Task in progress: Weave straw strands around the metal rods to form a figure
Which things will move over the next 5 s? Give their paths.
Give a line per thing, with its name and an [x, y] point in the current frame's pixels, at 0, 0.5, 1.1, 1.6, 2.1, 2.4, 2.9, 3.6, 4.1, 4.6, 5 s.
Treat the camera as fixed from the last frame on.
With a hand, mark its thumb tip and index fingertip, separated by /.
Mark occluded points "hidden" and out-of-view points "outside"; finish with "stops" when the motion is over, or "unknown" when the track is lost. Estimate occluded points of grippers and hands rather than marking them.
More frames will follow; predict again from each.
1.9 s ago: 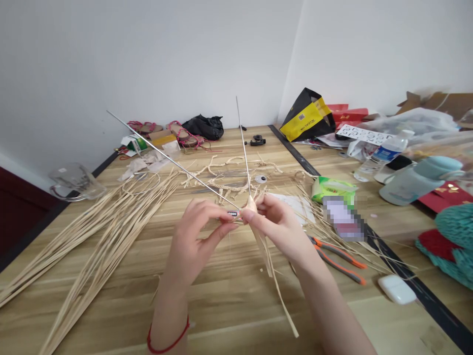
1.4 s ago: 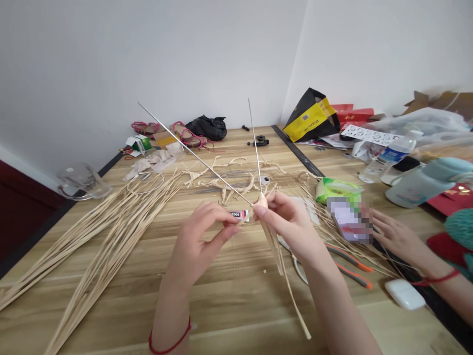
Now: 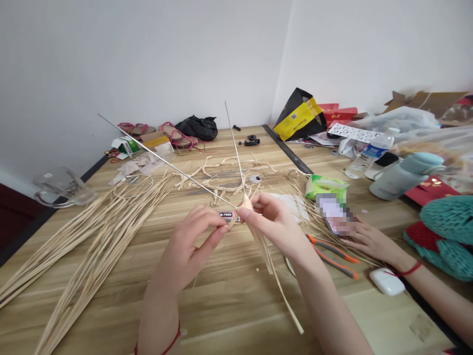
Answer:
straw figure with two metal rods: [246, 203] [243, 207] [237, 212] [238, 213] [239, 213] [241, 211] [234, 216] [236, 210] [237, 213] [240, 210] [242, 206]
left hand: [225, 230]/[229, 234] [223, 225]/[227, 228] [222, 239]/[221, 242] [220, 236]/[223, 245] [215, 229]/[223, 230] [221, 229]/[226, 221] [221, 229]/[225, 232] [224, 226]/[226, 222] [223, 222]/[226, 228] [225, 225]/[229, 223] [225, 222]/[233, 218]
right hand: [238, 210]/[247, 215] [233, 214]/[240, 218] [229, 220]/[234, 226] [231, 223]/[232, 222] [230, 221]/[239, 225] [231, 218]/[243, 225] [228, 226]/[235, 228] [231, 218]/[235, 221] [230, 220]/[237, 220] [231, 217]/[239, 221] [235, 212]/[242, 218]

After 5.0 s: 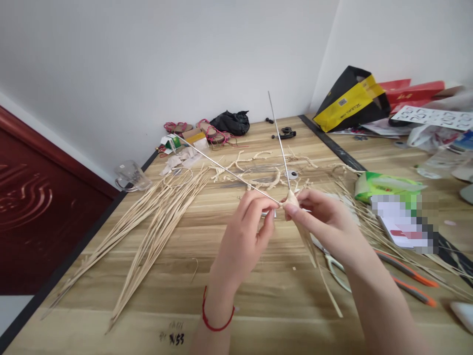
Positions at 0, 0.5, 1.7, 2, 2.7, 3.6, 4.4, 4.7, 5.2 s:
straw figure with two metal rods: [291, 200] [294, 200] [295, 198] [294, 199] [300, 196] [295, 199] [289, 203] [287, 204] [293, 201]
left hand: [272, 214]/[283, 211] [276, 219]/[280, 213] [283, 233]/[286, 237] [282, 236]/[282, 236] [287, 231]/[284, 233] [282, 225]/[279, 230] [276, 222]/[275, 228] [270, 213]/[273, 220] [284, 229]/[284, 228]
right hand: [283, 205]/[289, 212] [287, 204]/[291, 211] [290, 202]/[293, 211] [289, 203]/[292, 212] [294, 200]/[298, 208] [290, 203]/[292, 211] [285, 208]/[284, 217] [283, 209]/[282, 214] [288, 207]/[291, 214]

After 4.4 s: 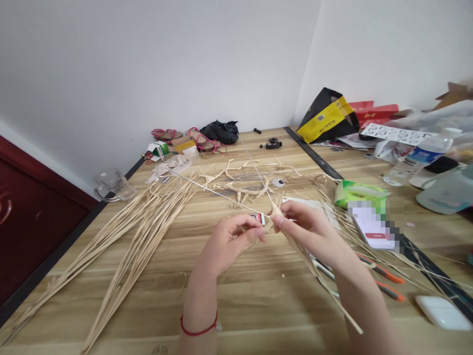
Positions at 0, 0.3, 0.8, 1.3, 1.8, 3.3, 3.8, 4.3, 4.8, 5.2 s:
left hand: [265, 230]/[264, 237] [260, 222]/[263, 229] [272, 237]/[272, 236] [267, 229]/[266, 233] [274, 238]/[263, 238] [264, 224]/[260, 238] [269, 224]/[265, 226] [264, 220]/[267, 224] stops
right hand: [273, 217]/[273, 225] [271, 218]/[270, 223] [276, 216]/[278, 222] [269, 232]/[277, 217] [271, 236]/[276, 221] [273, 213]/[273, 219] [272, 217]/[276, 224] [272, 216]/[276, 223] [270, 217]/[274, 223] [269, 216]/[271, 224]

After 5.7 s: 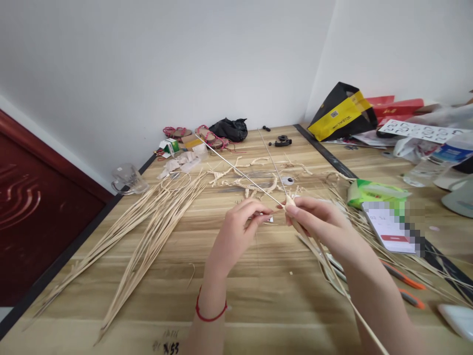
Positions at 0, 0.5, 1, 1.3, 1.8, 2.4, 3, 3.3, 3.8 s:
straw figure with two metal rods: [290, 203] [292, 201] [292, 211] [291, 205] [297, 200] [305, 195] stops
left hand: [269, 216]/[274, 217] [262, 207]/[268, 204] [257, 213]/[265, 206] [256, 209]/[260, 204] [251, 209]/[255, 209] [253, 209]/[259, 214] [255, 213]/[271, 216] stops
right hand: [286, 207]/[285, 220] [287, 204]/[288, 219] [288, 207]/[286, 218] [284, 208]/[285, 223] [292, 203]/[292, 220] [300, 199]/[302, 216] stops

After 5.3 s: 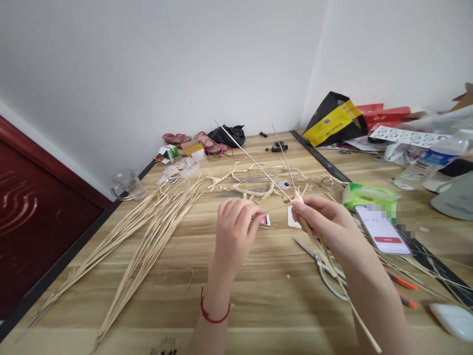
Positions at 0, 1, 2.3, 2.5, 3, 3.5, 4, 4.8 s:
straw figure with two metal rods: [298, 199] [296, 202] [280, 212] [283, 210] [283, 210] [283, 209] [284, 208] [277, 214]
left hand: [265, 215]/[263, 216] [271, 223]/[271, 211] [262, 214]/[270, 219] [266, 218]/[272, 216] [271, 220]/[274, 221] [268, 217]/[272, 220] [250, 217]/[256, 210] [245, 216]/[253, 214]
right hand: [292, 201]/[294, 220] [290, 204]/[290, 220] [275, 217]/[279, 229] [276, 216]/[281, 225] [276, 216]/[280, 219] [273, 214]/[280, 220] [279, 211]/[283, 225] [274, 216]/[276, 230]

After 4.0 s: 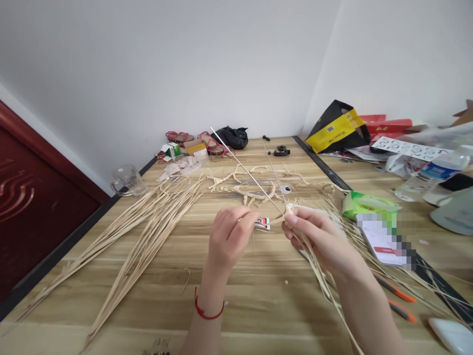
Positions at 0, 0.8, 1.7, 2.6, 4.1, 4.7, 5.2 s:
straw figure with two metal rods: [288, 212] [281, 218] [280, 218] [284, 217] [289, 217] stops
left hand: [252, 220]/[260, 213] [249, 218]/[258, 217] [269, 216]/[242, 204] [276, 216]/[267, 208] [279, 219]/[263, 207] [279, 220]/[260, 212] [277, 220]/[266, 216]
right hand: [283, 215]/[285, 229] [278, 220]/[279, 234] [272, 221]/[279, 233] [276, 221]/[284, 233] [284, 220]/[289, 234] stops

